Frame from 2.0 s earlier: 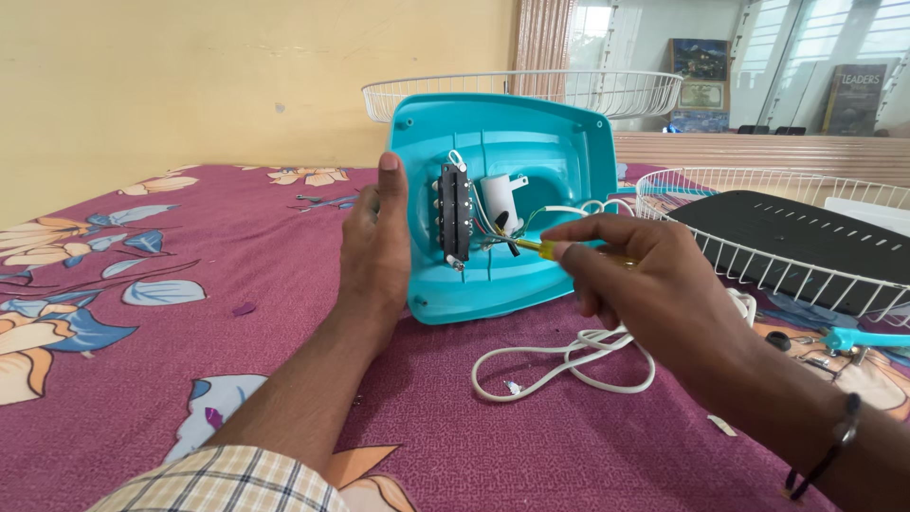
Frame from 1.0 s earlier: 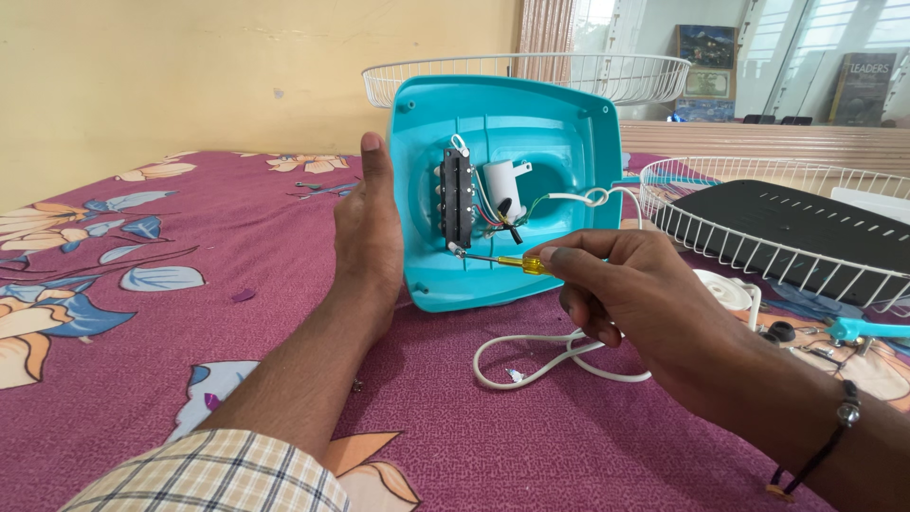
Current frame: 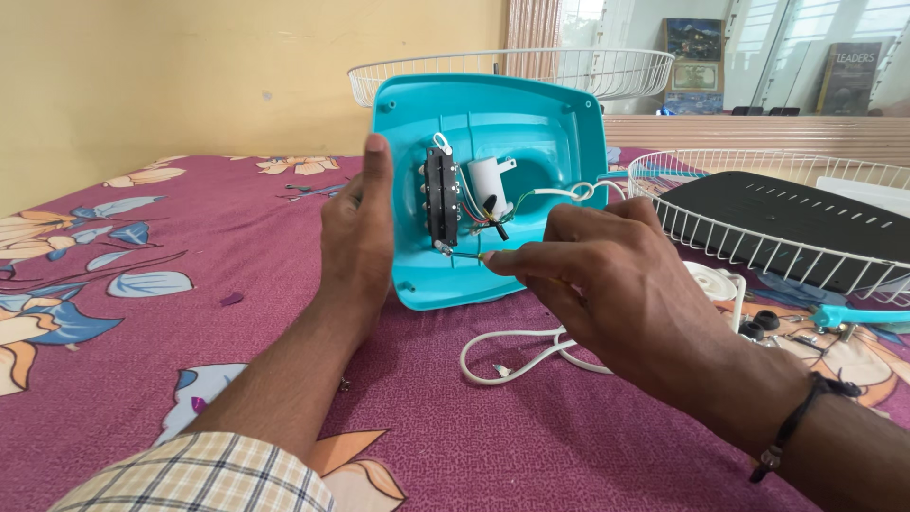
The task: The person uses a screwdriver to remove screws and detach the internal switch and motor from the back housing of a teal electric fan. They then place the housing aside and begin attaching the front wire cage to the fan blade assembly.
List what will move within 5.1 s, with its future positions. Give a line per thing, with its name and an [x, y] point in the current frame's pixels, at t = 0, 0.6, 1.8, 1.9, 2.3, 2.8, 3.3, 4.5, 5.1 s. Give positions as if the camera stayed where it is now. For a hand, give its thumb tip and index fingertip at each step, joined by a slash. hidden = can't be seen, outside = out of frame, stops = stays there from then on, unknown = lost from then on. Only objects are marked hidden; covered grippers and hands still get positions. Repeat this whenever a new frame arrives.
yellow-handled screwdriver: [491, 257] [539, 232] [517, 256] [517, 257] [516, 265] [533, 248] [518, 256] stops
left hand: [372, 149]/[416, 199] [436, 176]/[437, 186] [346, 139]/[408, 179] [351, 137]/[411, 174] [352, 140]/[412, 191] [355, 146]/[408, 202] [358, 140]/[410, 196] stops
right hand: [524, 283]/[500, 271] [561, 214]/[541, 237] [531, 238]/[521, 270] [526, 248]/[519, 270] [516, 279]/[490, 256] [534, 254]/[525, 254] [523, 251]/[514, 263] [534, 243]/[520, 260] [525, 263]/[527, 247]

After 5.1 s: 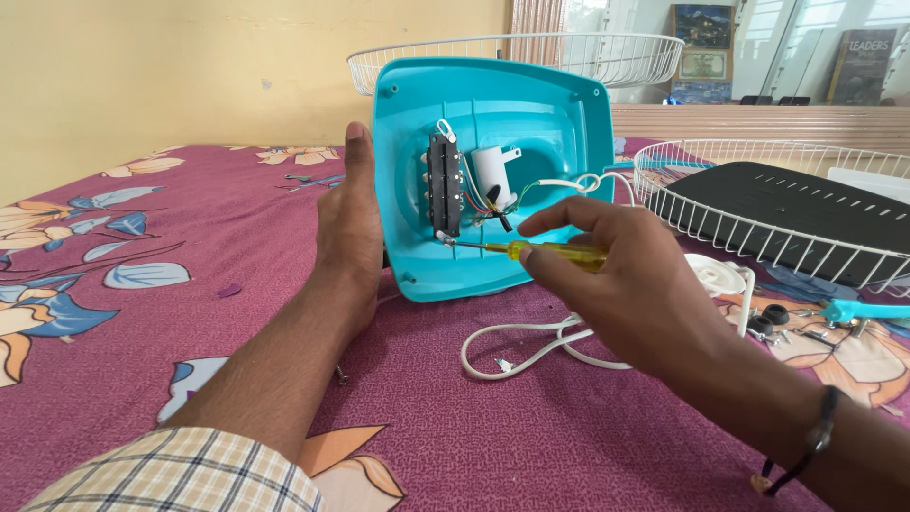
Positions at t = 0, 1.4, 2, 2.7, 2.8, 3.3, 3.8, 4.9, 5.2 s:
yellow-handled screwdriver: [523, 252] [541, 269] [527, 306] [544, 297] stops
small metal screw: [449, 240] [448, 241] [448, 241] [448, 241] [448, 241] [444, 241] [461, 242] [561, 182] [552, 183]
left hand: [353, 131]/[415, 182] [355, 127]/[411, 171] [399, 142]/[423, 176] [449, 177]/[433, 175] [442, 170]/[433, 183] [389, 140]/[414, 204] [393, 140]/[410, 202] [560, 185]/[552, 171] [531, 167]/[523, 170]
right hand: [529, 257]/[530, 240] [543, 283]/[537, 258] [538, 289]/[531, 270] [505, 246]/[494, 240] [486, 235]/[480, 227] [441, 247]/[463, 253] [466, 247]/[472, 242] [576, 195]/[569, 205] [578, 192]/[567, 195]

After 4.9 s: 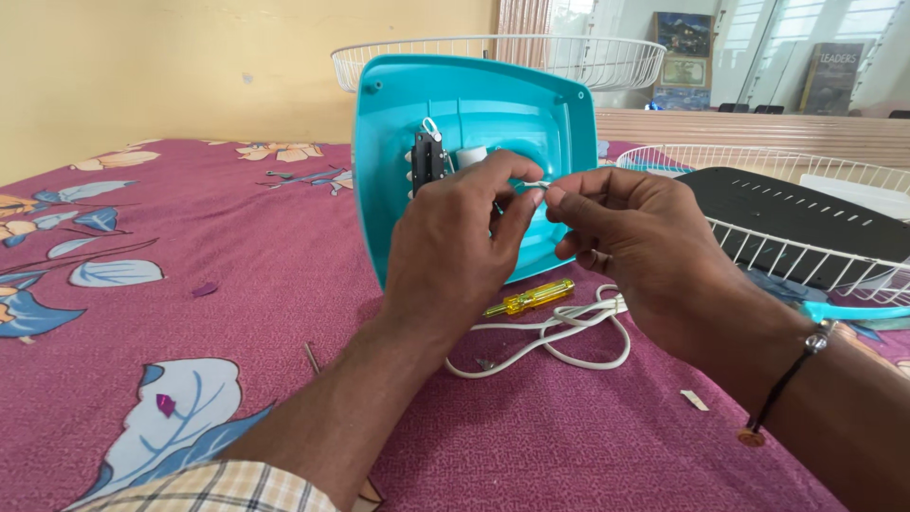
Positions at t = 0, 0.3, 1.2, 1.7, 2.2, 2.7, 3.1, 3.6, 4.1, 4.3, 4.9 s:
small metal screw: [542, 186] [532, 187] [580, 210] [734, 288] [736, 296] [695, 294] hidden hidden hidden hidden hidden
round white plastic cap nut: [695, 282] [695, 282] [695, 282] [695, 282] [694, 278] [635, 257] stops
left hand: [540, 189]/[532, 174] [511, 171]/[502, 173] [527, 207]/[527, 162] [567, 223]/[575, 185] [682, 329]/[685, 308] [650, 294]/[635, 257] [651, 286]/[638, 252] [632, 179]/[629, 176] [422, 110]/[420, 89] [357, 110]/[337, 58] [383, 130]/[363, 104]
right hand: [557, 200]/[549, 210] [559, 197]/[548, 200] [596, 219]/[589, 242] [754, 306]/[745, 303] [745, 304]/[747, 309] [697, 297]/[705, 301] [727, 283]/[723, 288] [744, 293]/[742, 301] [659, 288]/[663, 285] [646, 276]/[647, 278] [510, 195]/[509, 186]

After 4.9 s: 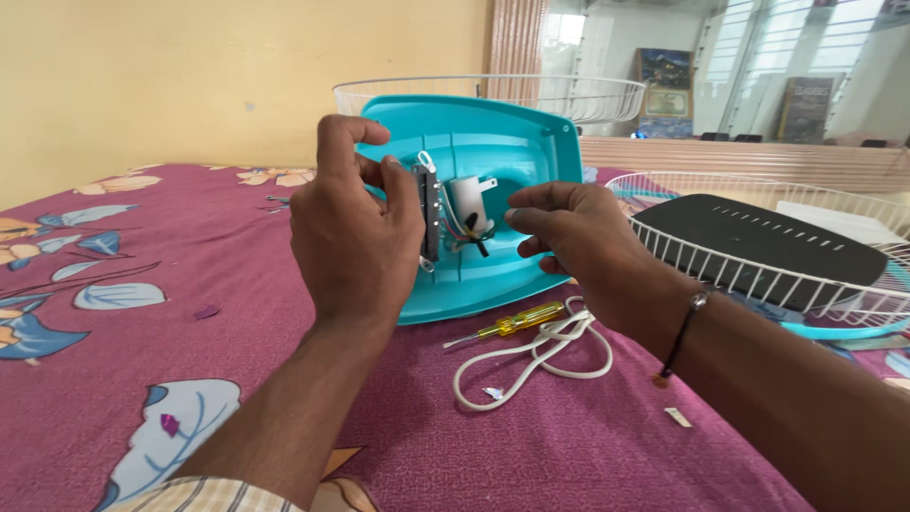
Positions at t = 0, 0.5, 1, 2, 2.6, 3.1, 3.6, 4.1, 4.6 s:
teal table fan body with rear wire guard: [466, 208] [466, 208] [456, 206] [453, 207] [451, 204] [451, 204] [446, 203] [455, 203] [455, 206]
black push-button switch block: [428, 212] [428, 212] [428, 212] [428, 212] [428, 212] [407, 229] [437, 214] [502, 215] [428, 303]
white cylindrical capacitor: [468, 201] [450, 197] [450, 200] [487, 247] [469, 280] [469, 280] [468, 282] [535, 276] [515, 286]
left hand: [393, 161]/[376, 138] [302, 145]/[283, 122] [352, 190]/[356, 206] [383, 209]/[361, 216] [380, 208]/[361, 214] [379, 210]/[359, 206] [384, 211]/[367, 206] [398, 215]/[365, 206] [397, 217]/[362, 210]
right hand: [509, 219]/[508, 210] [445, 223]/[453, 234] [437, 233]/[459, 232] [466, 267]/[499, 237] [486, 321]/[461, 236] [428, 218]/[430, 198] [453, 221]/[460, 240] [525, 226]/[524, 243] [492, 251]/[477, 226]

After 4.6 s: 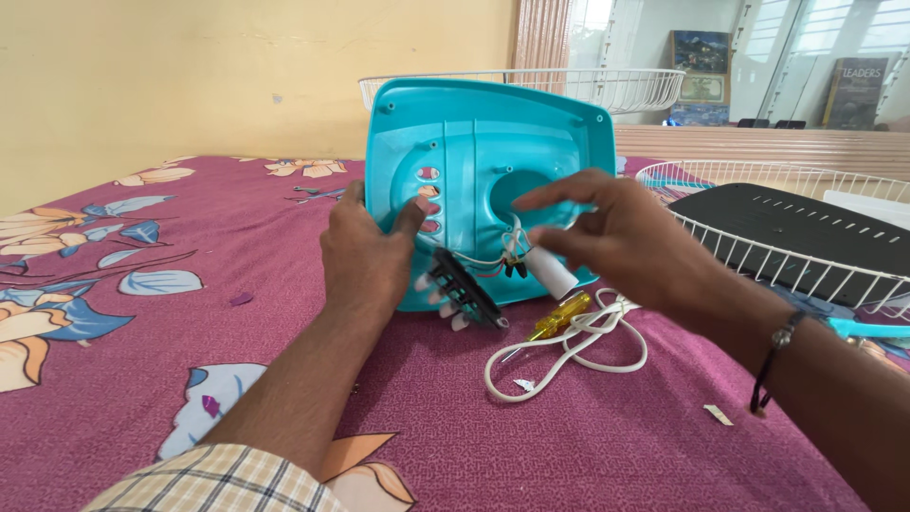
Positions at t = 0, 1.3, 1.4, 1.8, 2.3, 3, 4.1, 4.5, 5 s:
teal table fan body with rear wire guard: [489, 192] [483, 189] [485, 193] [485, 192] [488, 188] [484, 191] [471, 185] [476, 187] [439, 178]
black push-button switch block: [462, 289] [483, 299] [483, 299] [483, 299] [496, 280] [498, 297] [526, 289] [526, 289] [487, 298]
white cylindrical capacitor: [550, 272] [543, 279] [543, 279] [543, 279] [551, 287] [554, 302] [586, 275] [586, 280] [553, 289]
white power cord with plug: [574, 344] [593, 327] [598, 322] [599, 345] stops
left hand: [429, 205]/[395, 199] [419, 201]/[398, 196] [421, 202]/[398, 200] [436, 208]/[395, 196] [440, 211]/[395, 193] [439, 220]/[390, 200] [422, 213]/[336, 166] [419, 211]/[333, 132] [371, 197]/[290, 128]
right hand: [526, 237]/[509, 213] [623, 141]/[598, 141] [634, 93]/[609, 89] [509, 259]/[513, 225] [534, 237]/[543, 201] [516, 262]/[529, 261] [598, 215]/[594, 182] [606, 213]/[607, 224] [548, 249]/[540, 271]

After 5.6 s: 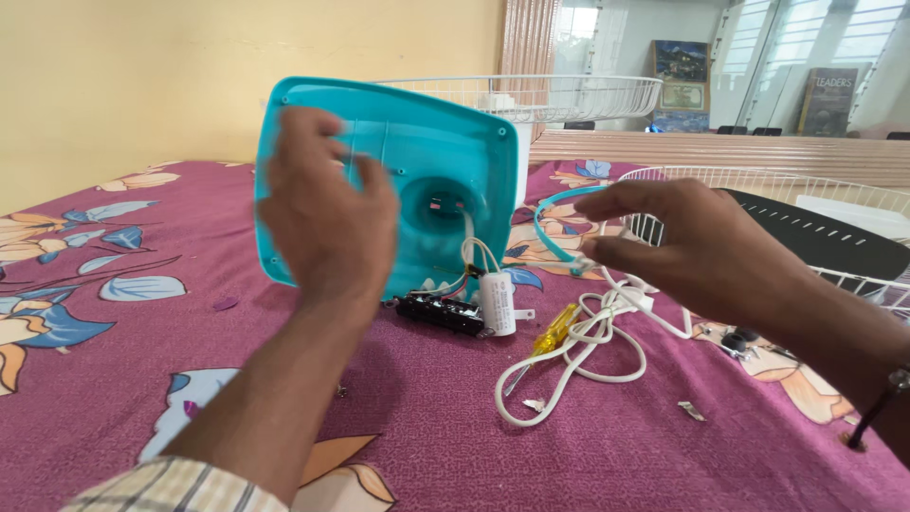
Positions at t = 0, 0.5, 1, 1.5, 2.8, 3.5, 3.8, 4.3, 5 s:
teal table fan body with rear wire guard: [387, 192] [386, 191] [370, 187] [319, 164] [284, 169] [274, 165] stops
black push-button switch block: [441, 313] [447, 325] [326, 299] [215, 276] [234, 276] [254, 248] [264, 254] [264, 263] [240, 254]
white cylindrical capacitor: [498, 303] [474, 307] [456, 319] [322, 298] [249, 265] hidden hidden hidden [249, 225]
left hand: [358, 167]/[324, 133] [509, 249]/[438, 197] [487, 274]/[421, 223] [342, 249]/[310, 221] [281, 217]/[233, 205] [266, 197]/[228, 181] [275, 204]/[238, 201] [285, 203]/[249, 212] [411, 243]/[407, 202]
right hand: [581, 254]/[573, 212] [592, 295]/[578, 285] [592, 138]/[627, 46] [561, 133]/[577, 140] [595, 208]/[601, 214] [580, 168]/[596, 178] [557, 188]/[572, 196] [528, 207]/[529, 224] [560, 216]/[553, 225]

